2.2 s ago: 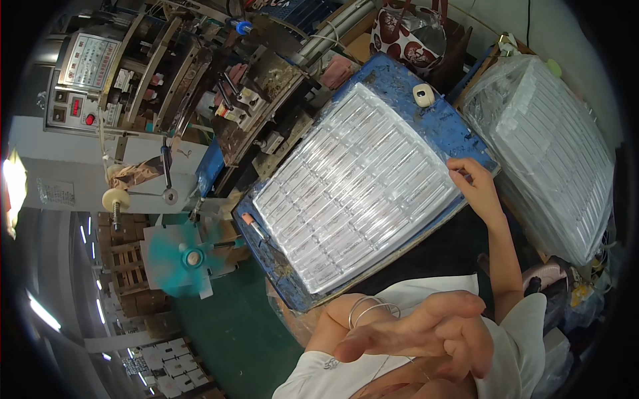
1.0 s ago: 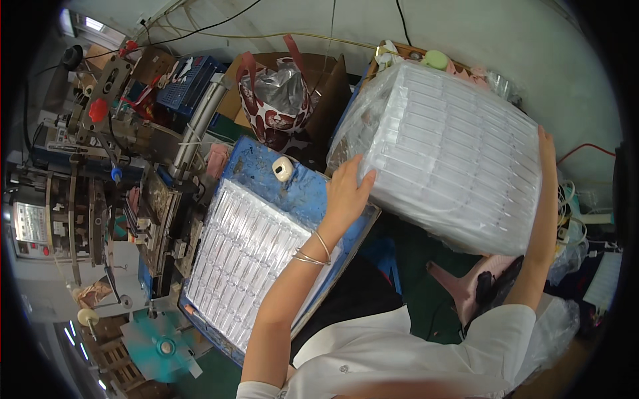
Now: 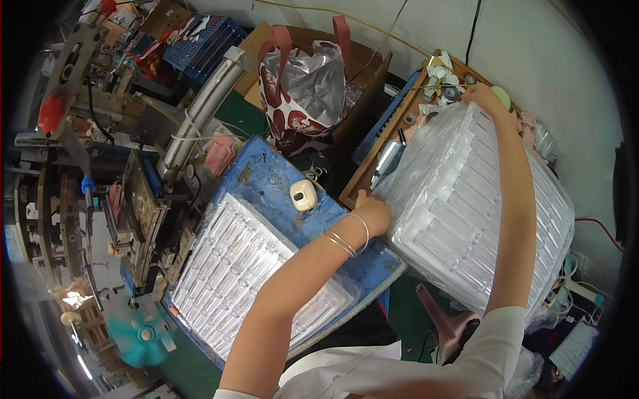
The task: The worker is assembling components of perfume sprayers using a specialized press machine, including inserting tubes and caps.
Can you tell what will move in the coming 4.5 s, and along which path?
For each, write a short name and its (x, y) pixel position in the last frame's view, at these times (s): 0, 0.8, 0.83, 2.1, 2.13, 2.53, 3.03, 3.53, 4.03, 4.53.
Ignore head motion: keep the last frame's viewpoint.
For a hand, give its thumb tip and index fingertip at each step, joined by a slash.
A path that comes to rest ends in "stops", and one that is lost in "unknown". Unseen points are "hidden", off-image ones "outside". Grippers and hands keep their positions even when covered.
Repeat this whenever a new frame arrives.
plastic-wrapped stack of trays: (469, 209) (488, 203) (491, 207) (492, 235) (490, 234) (486, 241) (343, 347) stops
white tray of clear tubes: (484, 209) (495, 211) (496, 216) (497, 221) (498, 221) (492, 218) (496, 224) (494, 220) (518, 212) (422, 238)
left hand: (379, 223)/(377, 220) (408, 209)/(405, 211) (410, 213)/(404, 216) (413, 205)/(403, 208) (413, 204)/(403, 207) (417, 211)/(408, 211) (424, 204)/(406, 206) (441, 216)/(428, 214) (461, 232)/(450, 210) (282, 363)/(281, 324)
right hand: (465, 93)/(468, 97) (570, 191)/(563, 193) (573, 206)/(566, 209) (510, 301)/(507, 292) (500, 316)/(497, 307) (493, 306)/(504, 298) (565, 234)/(558, 233) (569, 219)/(557, 215) (578, 202)/(568, 196) (578, 188)/(560, 164)

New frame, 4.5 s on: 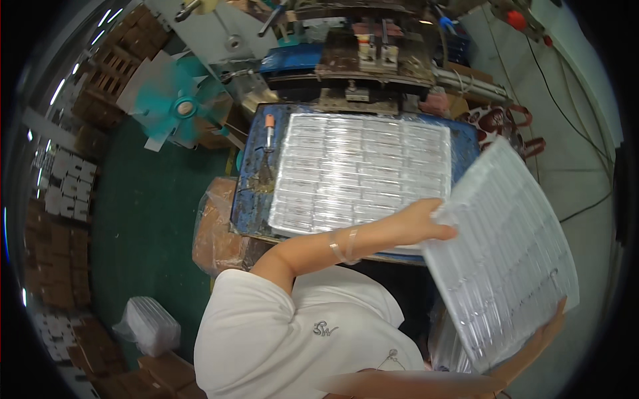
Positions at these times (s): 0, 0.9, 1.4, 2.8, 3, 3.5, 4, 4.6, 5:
white tray of clear tubes: (504, 254) (370, 180) (369, 185) (373, 180) (371, 179) (361, 165) stops
clear plastic tube: hidden hidden hidden (299, 89) (327, 72) (379, 30) stops
clear plastic tube: hidden hidden hidden hidden hidden (313, 120) (310, 114) (332, 139) (333, 140)
left hand: (454, 235)/(451, 216) (284, 202)/(285, 200) (274, 210)/(276, 209) (290, 188)/(293, 185) (290, 192)/(288, 183) (304, 133)/(303, 123) (302, 128)/(296, 119) (323, 150)/(318, 137) (323, 150)/(319, 138)
right hand: (564, 299)/(559, 293) (455, 144)/(462, 151) (460, 152)/(459, 151) (323, 114)/(324, 105) (360, 106)/(362, 104) (394, 41)/(406, 46) (395, 33)/(402, 31) (398, 34)/(400, 37) (398, 35)/(400, 38)

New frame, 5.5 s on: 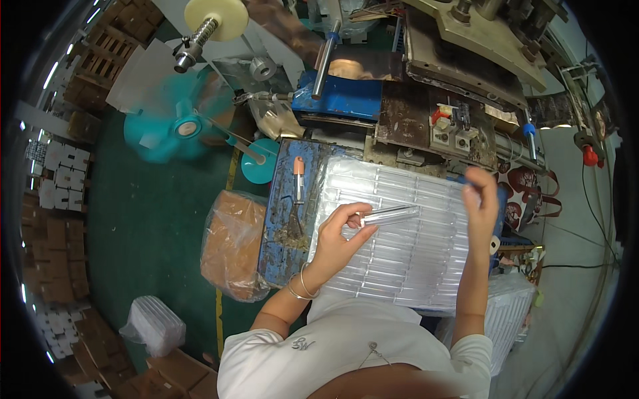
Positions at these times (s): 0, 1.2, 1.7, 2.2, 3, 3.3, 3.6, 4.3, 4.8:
clear plastic tube: (464, 116) (464, 116) (479, 100) (398, 268) (388, 266) (388, 254) (353, 177) hidden hidden
clear plastic tube: (389, 214) (499, 201) (513, 151) (470, 107) (470, 105) (465, 106) stops
clear plastic tube: hidden hidden hidden hidden hidden hidden hidden (392, 209) (470, 193)
left hand: (373, 229)/(368, 210) (415, 179)/(416, 152) (481, 139)/(491, 122) (384, 243)/(391, 253) (394, 266)/(397, 256) (388, 262)/(391, 248) (359, 189)/(358, 173) (359, 181)/(357, 156) (399, 199)/(402, 175)
right hand: (464, 189)/(468, 176) (480, 189)/(478, 171) (505, 142)/(502, 133) (462, 95)/(467, 91) (468, 96)/(467, 88) (466, 95)/(464, 88) (462, 166)/(464, 160) (397, 217)/(403, 205) (477, 197)/(469, 188)

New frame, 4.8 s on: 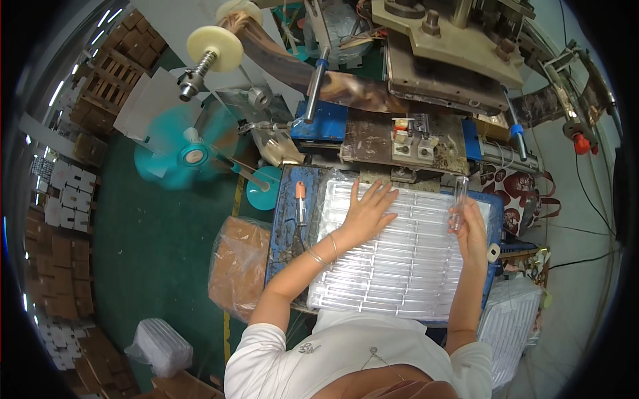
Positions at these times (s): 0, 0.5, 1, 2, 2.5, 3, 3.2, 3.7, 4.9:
clear plastic tube: (422, 125) (445, 121) (409, 266) (394, 262) (391, 262) (391, 265) (360, 235) (337, 200) hidden
clear plastic tube: (458, 202) (484, 163) (443, 126) (444, 123) (442, 122) (441, 124) (448, 128) (448, 128) (445, 120)
clear plastic tube: hidden hidden hidden hidden hidden hidden hidden (352, 219) (485, 166)
left hand: (393, 215)/(394, 192) (456, 142)/(458, 122) (408, 273)/(408, 256) (401, 277)/(402, 265) (400, 276)/(399, 264) (400, 278)/(399, 263) (373, 249)/(370, 230) (346, 213)/(349, 197) (454, 139)/(456, 125)
right hand: (467, 206)/(459, 198) (489, 160)/(489, 150) (443, 113)/(445, 111) (450, 112)/(448, 109) (449, 111)/(449, 108) (449, 111)/(449, 106) (480, 133)/(480, 126) (357, 237)/(361, 228) (490, 163)/(487, 154)

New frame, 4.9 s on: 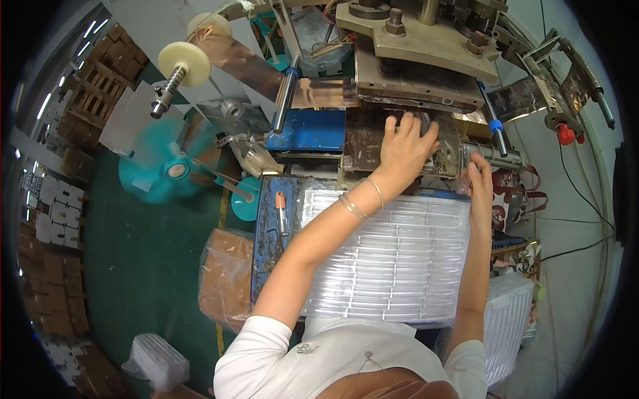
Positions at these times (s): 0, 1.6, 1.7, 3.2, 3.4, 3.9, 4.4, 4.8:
clear plastic tube: (423, 124) (373, 278) (373, 278) hidden hidden hidden hidden hidden
clear plastic tube: (464, 168) (416, 124) (415, 124) (399, 137) stops
peach cap with applicator wand: (281, 200) (281, 200) (281, 200) (281, 200) (283, 200) (321, 240) (315, 288) (318, 297)
clear tube with silver collar: (283, 221) (283, 221) (283, 221) (283, 221) (281, 219) (299, 264) (291, 293) (297, 299)
left hand: (433, 142)/(435, 128) (382, 283)/(384, 274) (381, 283)/(384, 274) (292, 232)/(279, 226) (290, 222)/(277, 216) (304, 269)/(299, 254) (304, 304)/(303, 289) (308, 317)/(313, 305)
right hand: (472, 164)/(470, 155) (428, 113)/(429, 108) (428, 113)/(429, 108) (440, 199)/(441, 188) (394, 223)/(395, 211) (312, 248)/(318, 228) (327, 293)/(321, 281) (326, 294)/(322, 278)

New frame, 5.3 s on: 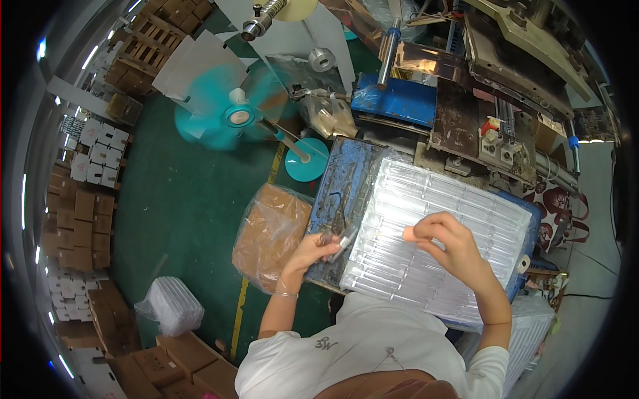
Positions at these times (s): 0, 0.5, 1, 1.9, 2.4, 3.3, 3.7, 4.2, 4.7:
peach cap with applicator wand: (412, 234) (429, 233) (448, 243) (440, 245) (439, 251) (443, 226) (432, 212) (432, 211) (441, 225)
clear tube with silver collar: (334, 242) (347, 223) (393, 252) (409, 266) (416, 264) (420, 256) stops
left hand: (339, 248)/(340, 245) (359, 225)/(344, 211) (402, 261)/(405, 235) (412, 251)/(421, 239) (419, 258)/(422, 234) (420, 243)/(421, 219) (402, 227)/(416, 211) (398, 224)/(423, 213) (412, 233)/(416, 217)
right hand: (419, 248)/(417, 237) (430, 244)/(432, 228) (454, 252)/(453, 236) (442, 241)/(439, 225) (438, 242)/(435, 243) (437, 242)/(430, 212) (435, 215)/(418, 206) (441, 209)/(419, 207) (445, 215)/(435, 214)

